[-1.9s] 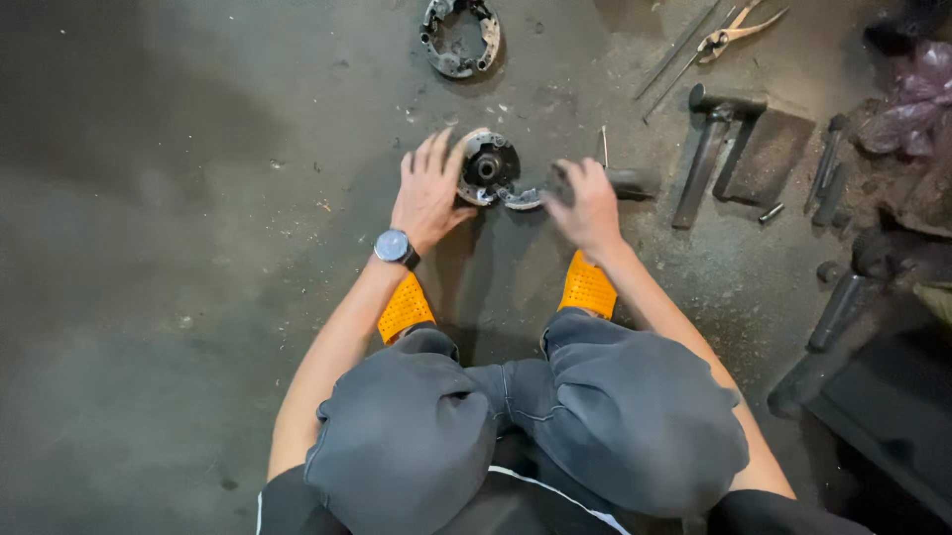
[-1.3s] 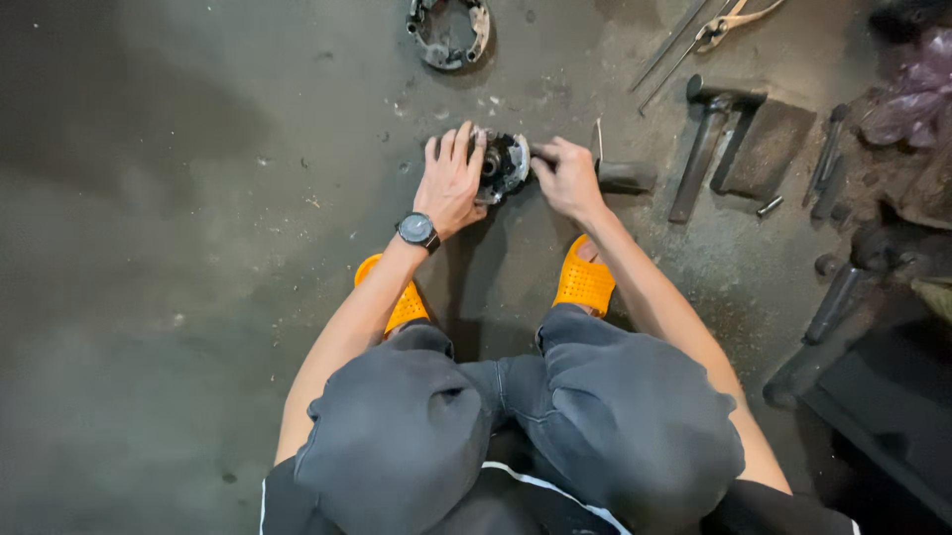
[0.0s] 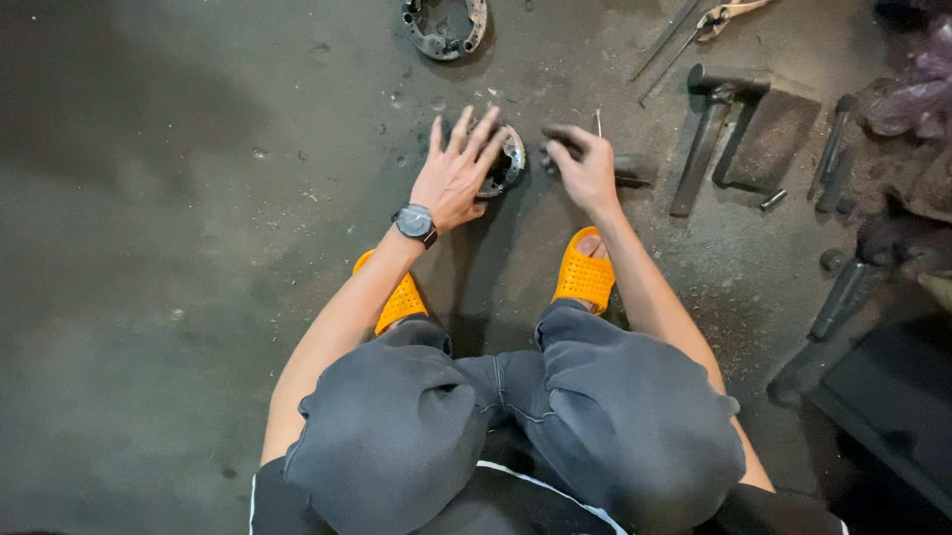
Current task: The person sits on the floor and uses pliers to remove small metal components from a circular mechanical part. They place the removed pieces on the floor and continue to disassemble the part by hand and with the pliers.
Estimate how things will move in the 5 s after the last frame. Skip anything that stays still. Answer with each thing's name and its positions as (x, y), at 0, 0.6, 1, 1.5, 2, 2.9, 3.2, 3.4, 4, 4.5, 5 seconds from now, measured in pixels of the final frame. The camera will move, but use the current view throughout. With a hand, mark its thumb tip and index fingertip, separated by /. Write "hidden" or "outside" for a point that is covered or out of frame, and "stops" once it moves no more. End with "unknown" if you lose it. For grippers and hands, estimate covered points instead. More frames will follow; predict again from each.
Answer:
round clutch plate with hub and shoes: (492, 160) (430, 200) (423, 190) (423, 189) (477, 151) (470, 157) (470, 157) (470, 157) (470, 157) (465, 159) (459, 155)
left hand: (480, 210)/(507, 132) (406, 227)/(416, 178) (359, 175)/(393, 156) (379, 180)/(404, 148) (485, 191)/(500, 131) outside outside (380, 14)/(378, 23) (443, 187)/(440, 173) (445, 186)/(437, 182) (448, 172)/(437, 170)
right hand: (546, 144)/(542, 129) (546, 222)/(542, 214) (521, 230)/(515, 221) (518, 232)/(513, 223) (535, 196)/(532, 187) outside (531, 8)/outside (526, 7)/outside (504, 108)/(502, 92) (461, 130)/(469, 119) (457, 129)/(463, 109)

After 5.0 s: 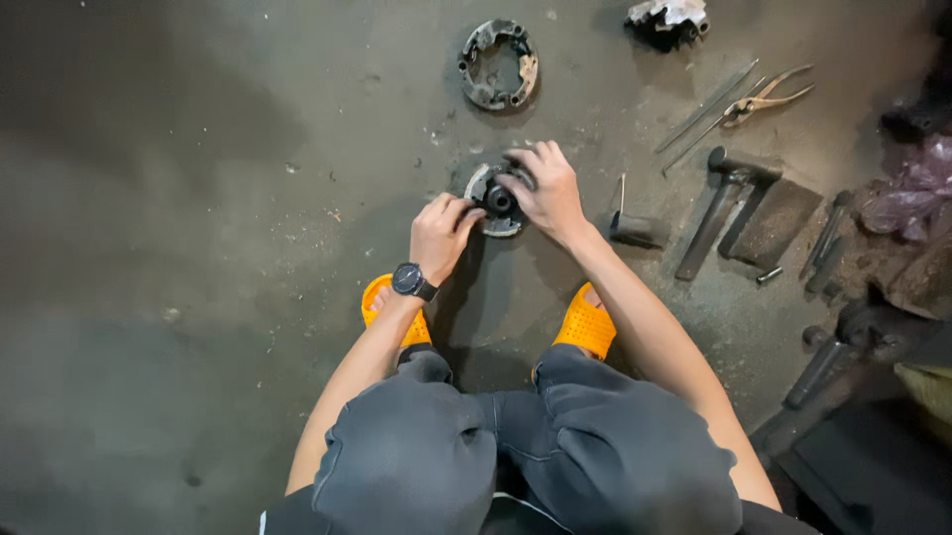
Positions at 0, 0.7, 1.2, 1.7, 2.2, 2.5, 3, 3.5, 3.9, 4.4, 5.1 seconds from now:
ring of clutch shoes: (498, 64) (498, 64) (498, 64) (498, 64) (498, 64) (510, 67) (401, 94) (394, 104) stops
metal pliers: (757, 103) (757, 103) (757, 103) (757, 103) (757, 103) (757, 103) (757, 103) (757, 103) (757, 103) (754, 110) (514, 177)
left hand: (482, 211)/(471, 208) (518, 21)/(513, 18) (523, 203)/(531, 196) (530, 212)/(526, 214) (523, 224)/(539, 192) (532, 105)/(503, 12) (438, 122)/(379, 38) (444, 86)/(441, 75) (490, 84)/(489, 79) (498, 92)/(490, 83) (466, 171)/(464, 164)
right hand: (499, 173)/(508, 157) (553, 131)/(550, 126) (579, 196)/(577, 188) (575, 231)/(575, 223) (563, 241)/(563, 231) (578, 250)/(573, 245) (701, 177)/(702, 171) (742, 120)/(745, 121) (666, 161)/(685, 180) (746, 105)/(764, 98) (514, 192)/(506, 200)

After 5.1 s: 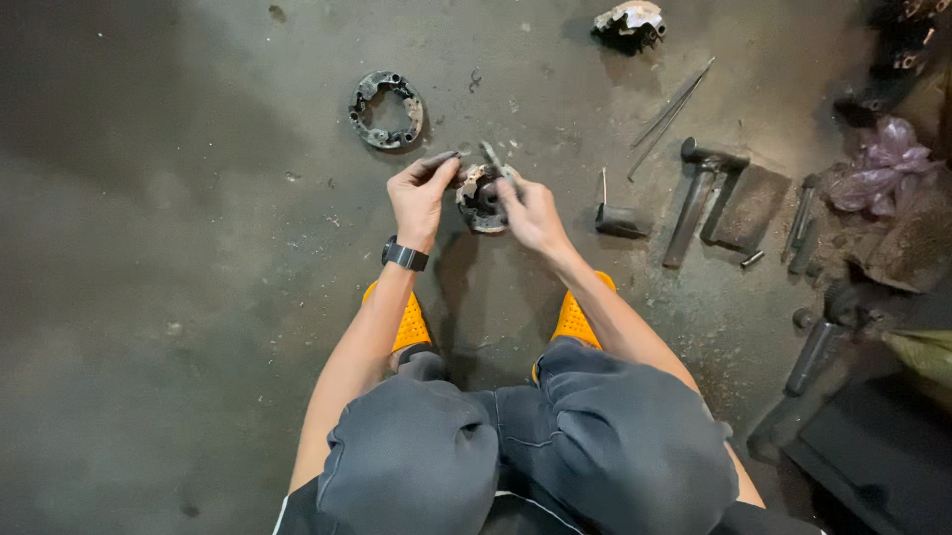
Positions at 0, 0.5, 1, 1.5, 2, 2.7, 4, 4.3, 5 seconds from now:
metal pliers: (501, 172) (493, 185) (494, 184) (512, 167) (547, 202) (528, 230) (524, 186) (521, 185) (510, 154)
left hand: (456, 163)/(454, 157) (464, 166)/(466, 164) (469, 163)/(472, 165) (487, 182)/(486, 183) (489, 169)/(477, 169) (493, 161)/(477, 167) (487, 174)/(486, 162) (488, 176)/(486, 164) (494, 237)/(468, 169)
right hand: (502, 183)/(495, 193) (487, 194)/(505, 209) (494, 187)/(503, 204) (494, 182)/(499, 187) (530, 203)/(527, 215) (522, 227)/(515, 244) (503, 180)/(517, 188) (502, 178)/(516, 191) (511, 153)/(516, 163)

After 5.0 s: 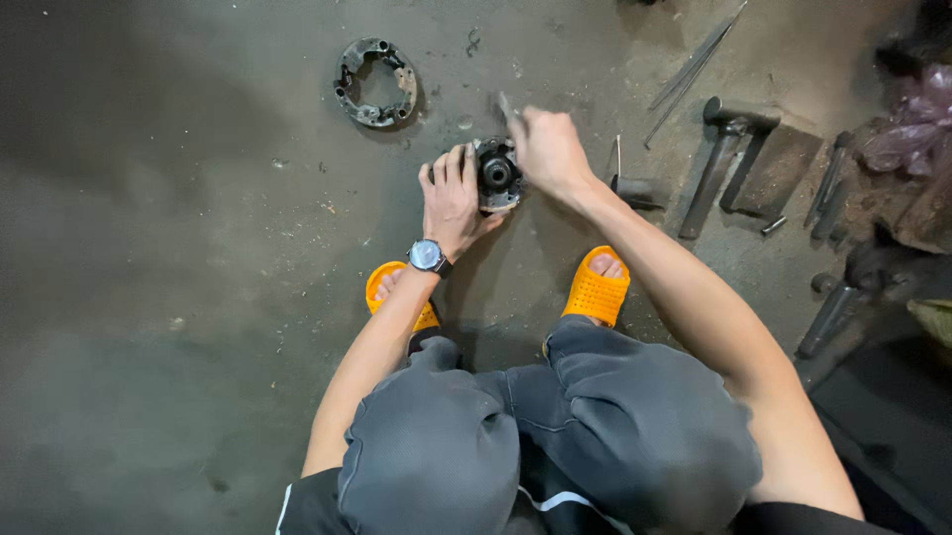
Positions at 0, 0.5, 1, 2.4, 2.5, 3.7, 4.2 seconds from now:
metal pliers: (515, 128) (526, 123) (599, 200) (526, 184) (524, 184) (600, 163) (562, 175)
left hand: (499, 217)/(469, 147) (501, 213)/(479, 140) (470, 54)/(457, 45) (508, 169)/(508, 167) (510, 168)/(507, 169) (488, 127)/(478, 134) (493, 128)/(484, 129)
right hand: (516, 127)/(522, 138) (535, 131)/(528, 138) (581, 208)/(574, 209) (529, 190)/(533, 222) (530, 189)/(535, 225) (571, 171)/(565, 193) (547, 182)/(553, 209)

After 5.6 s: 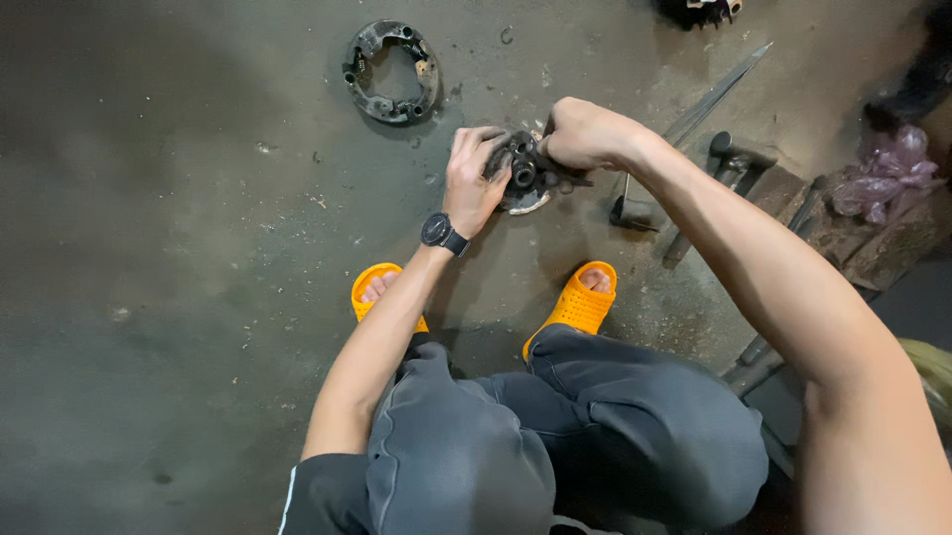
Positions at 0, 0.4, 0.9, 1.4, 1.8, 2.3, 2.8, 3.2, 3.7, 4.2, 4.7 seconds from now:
metal pliers: (547, 163) (545, 162) (534, 96) (523, 141) (687, 170) (591, 202) (543, 179) (553, 181) (551, 193) (549, 185) (559, 187)
small metal C-clip: (507, 34) (507, 34) (507, 34) (507, 34) (507, 34) (543, 85) (536, 156) (545, 164) hidden hidden hidden
left hand: (505, 155)/(510, 137) (506, 154)/(509, 139) (519, 218)/(489, 157) (516, 214)/(491, 158) (484, 61)/(482, 41) (547, 93)/(547, 84) (526, 157)/(531, 128) (539, 166)/(543, 163) (541, 181)/(528, 171) (536, 171)/(537, 167) (492, 183)/(488, 186)
right hand: (552, 153)/(558, 180) (549, 153)/(563, 182) (539, 102)/(540, 120) (533, 145)/(543, 155) (643, 165)/(631, 174) (573, 210)/(571, 230) (546, 186)/(542, 217) (556, 192)/(553, 218) (554, 199)/(540, 221) (543, 187)/(542, 210) (550, 201)/(536, 218)

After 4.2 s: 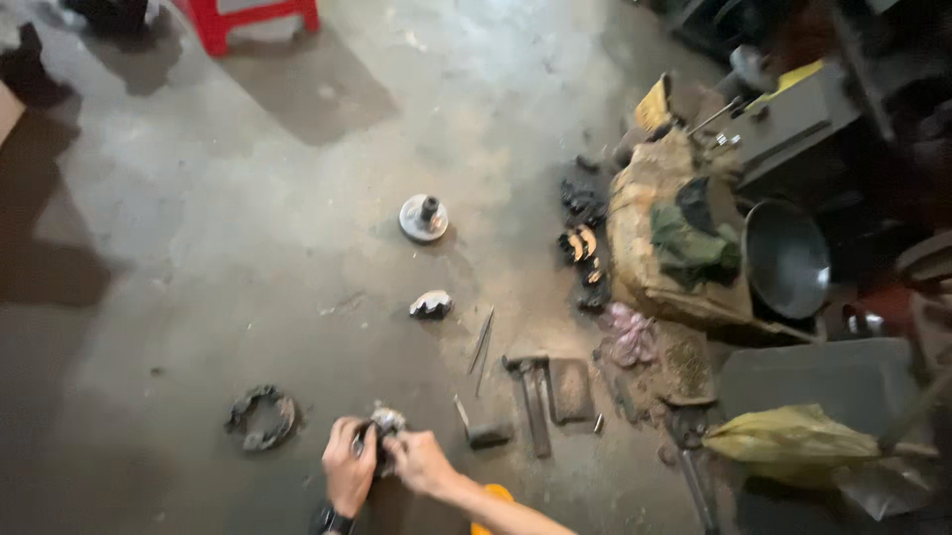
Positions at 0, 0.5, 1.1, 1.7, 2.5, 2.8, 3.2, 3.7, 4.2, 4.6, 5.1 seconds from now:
round clutch plate with hub and shoes: (382, 437) (362, 439) (380, 436) stops
metal pliers: (390, 437) (395, 434) (444, 430) (402, 426) (379, 419) (380, 418) (376, 413) (387, 410) (415, 399) (396, 417) (391, 440)
left hand: (369, 429)/(369, 426) (342, 453)/(339, 456) (355, 412)/(345, 418) (362, 428)/(355, 415) (353, 429)/(351, 414) (354, 429)/(352, 414) (352, 428)/(349, 415) (355, 426)/(352, 415) (346, 414)/(351, 413) (379, 446)/(376, 438) (346, 441)/(342, 426)
right hand: (385, 440)/(395, 459) (390, 446)/(390, 465) (427, 439)/(430, 460) (392, 426)/(402, 430) (364, 414)/(375, 427) (365, 413)/(385, 422) (374, 409)/(393, 422) (372, 421)/(388, 431) (404, 417)/(404, 411) (378, 439)/(384, 443) (392, 443)/(396, 467)

